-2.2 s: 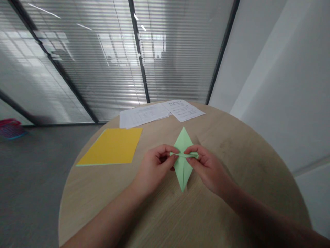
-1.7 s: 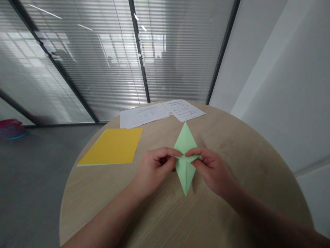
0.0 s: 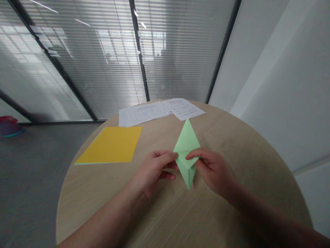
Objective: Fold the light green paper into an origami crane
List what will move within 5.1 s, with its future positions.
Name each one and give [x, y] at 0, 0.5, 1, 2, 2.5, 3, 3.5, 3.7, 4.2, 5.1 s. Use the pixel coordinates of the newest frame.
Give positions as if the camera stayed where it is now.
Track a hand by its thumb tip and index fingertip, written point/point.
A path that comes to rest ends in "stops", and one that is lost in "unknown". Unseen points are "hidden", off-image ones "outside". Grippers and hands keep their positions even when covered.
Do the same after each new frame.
light green folded paper: [188, 153] [187, 153] [186, 150] [184, 153] [185, 152] [185, 154] [183, 152] stops
left hand: [180, 155]/[179, 162] [180, 152]/[180, 163] [178, 153]/[179, 163] [183, 157]/[182, 163] [182, 154]/[180, 165] [181, 155]/[180, 166] [178, 151]/[175, 161] [183, 158]/[179, 161] [181, 154]/[180, 163] [175, 148]/[176, 149]
right hand: [194, 160]/[185, 162] [193, 161]/[184, 161] [195, 152]/[193, 137] [185, 155]/[181, 160] [186, 155]/[184, 164] [184, 158]/[183, 165] [188, 155]/[180, 160] [183, 158]/[179, 160] [184, 159]/[182, 161] [186, 153]/[185, 156]

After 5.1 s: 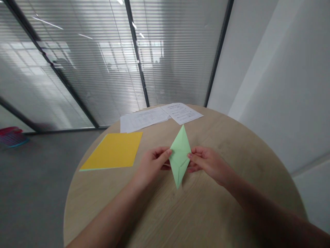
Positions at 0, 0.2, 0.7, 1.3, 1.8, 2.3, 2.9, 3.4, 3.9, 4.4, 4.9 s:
left hand: [173, 151]/[175, 152] [175, 156]/[175, 146] [174, 154]/[176, 152] [169, 152]/[173, 152] [176, 158]/[176, 146] [176, 158]/[176, 156] [172, 164]/[179, 153] [178, 169]/[182, 147] [175, 162]/[176, 145] [179, 166]/[178, 145] [179, 162]/[178, 154]
right hand: [184, 155]/[184, 158] [186, 154]/[179, 149] [186, 159]/[180, 139] [188, 160]/[189, 134] [189, 160]/[188, 148] [190, 160]/[182, 155] [187, 156]/[185, 155] [183, 163]/[189, 154] [188, 156]/[187, 145] [183, 162]/[186, 147] [181, 164]/[187, 152]

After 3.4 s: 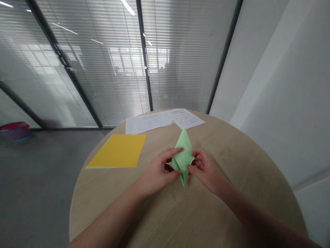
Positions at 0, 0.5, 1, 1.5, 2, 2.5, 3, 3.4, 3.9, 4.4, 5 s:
left hand: [181, 172]/[185, 151] [179, 165]/[180, 149] [182, 169]/[181, 149] [182, 165]/[180, 157] [182, 163]/[181, 155] [178, 162]/[177, 155] [173, 162]/[177, 157] [172, 161]/[176, 154] [170, 154]/[174, 154] [172, 154]/[175, 152] [174, 163]/[177, 153]
right hand: [186, 166]/[192, 158] [191, 159]/[190, 150] [185, 166]/[188, 152] [183, 167]/[189, 156] [182, 166]/[190, 160] [187, 166]/[190, 156] [193, 161]/[192, 151] [192, 162]/[190, 150] [189, 162]/[190, 150] [194, 160]/[192, 147] [187, 166]/[190, 145]

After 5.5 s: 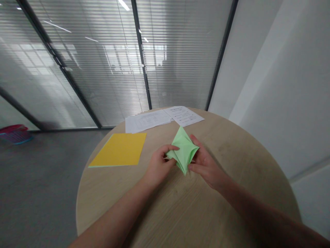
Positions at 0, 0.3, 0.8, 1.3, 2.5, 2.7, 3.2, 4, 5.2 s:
light green folded paper: [183, 150] [184, 150] [182, 154] [183, 155] [186, 161] [187, 160] [184, 155] [182, 154] [175, 159]
left hand: [175, 160]/[178, 151] [177, 159]/[179, 151] [176, 152]/[181, 151] [172, 162]/[181, 149] [182, 155]/[183, 150] [182, 158]/[182, 148] [178, 156]/[175, 143] [181, 156]/[174, 139] [180, 156]/[176, 156]
right hand: [186, 167]/[190, 136] [190, 163]/[191, 137] [187, 162]/[185, 146] [186, 160]/[183, 151] [187, 154]/[186, 149] [189, 153]/[190, 145] [185, 159]/[193, 141] [184, 159]/[184, 143] [185, 156]/[175, 158]

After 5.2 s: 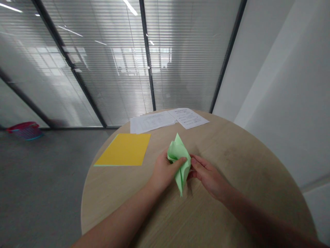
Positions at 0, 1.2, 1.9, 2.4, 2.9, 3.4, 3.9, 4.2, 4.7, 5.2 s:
light green folded paper: [180, 161] [182, 166] [186, 173] [187, 177] [186, 184] [184, 184] [187, 186] [188, 188] [185, 187] [189, 189]
left hand: [185, 158]/[181, 158] [177, 153]/[177, 139] [182, 158]/[180, 141] [182, 160]/[186, 147] [180, 157]/[185, 157] [176, 150]/[178, 153] [183, 157]/[186, 153] [184, 161]/[185, 160] [177, 156]/[181, 157] [183, 157]/[185, 158]
right hand: [190, 159]/[179, 160] [184, 163]/[181, 163] [182, 174]/[178, 170] unknown

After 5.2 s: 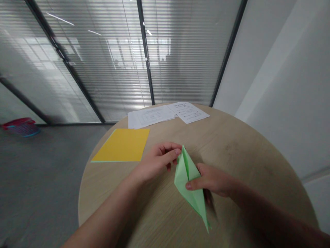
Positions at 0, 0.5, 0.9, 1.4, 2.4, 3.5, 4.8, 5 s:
light green folded paper: [190, 185] [191, 189] [187, 180] [184, 178] [186, 182] [185, 178] [190, 175] [191, 176]
left hand: [183, 152]/[185, 153] [181, 153]/[182, 153] [182, 157]/[186, 154] [175, 153]/[182, 151] [170, 142]/[174, 143] [175, 144]/[175, 143] [191, 190]/[185, 189] [192, 192]/[188, 189]
right hand: [185, 190]/[186, 187] [187, 195]/[191, 195] [184, 183]/[189, 187] [183, 182]/[185, 185] [184, 187]/[189, 190] [187, 180]/[186, 176] [198, 189]/[195, 184] [198, 192]/[195, 186]

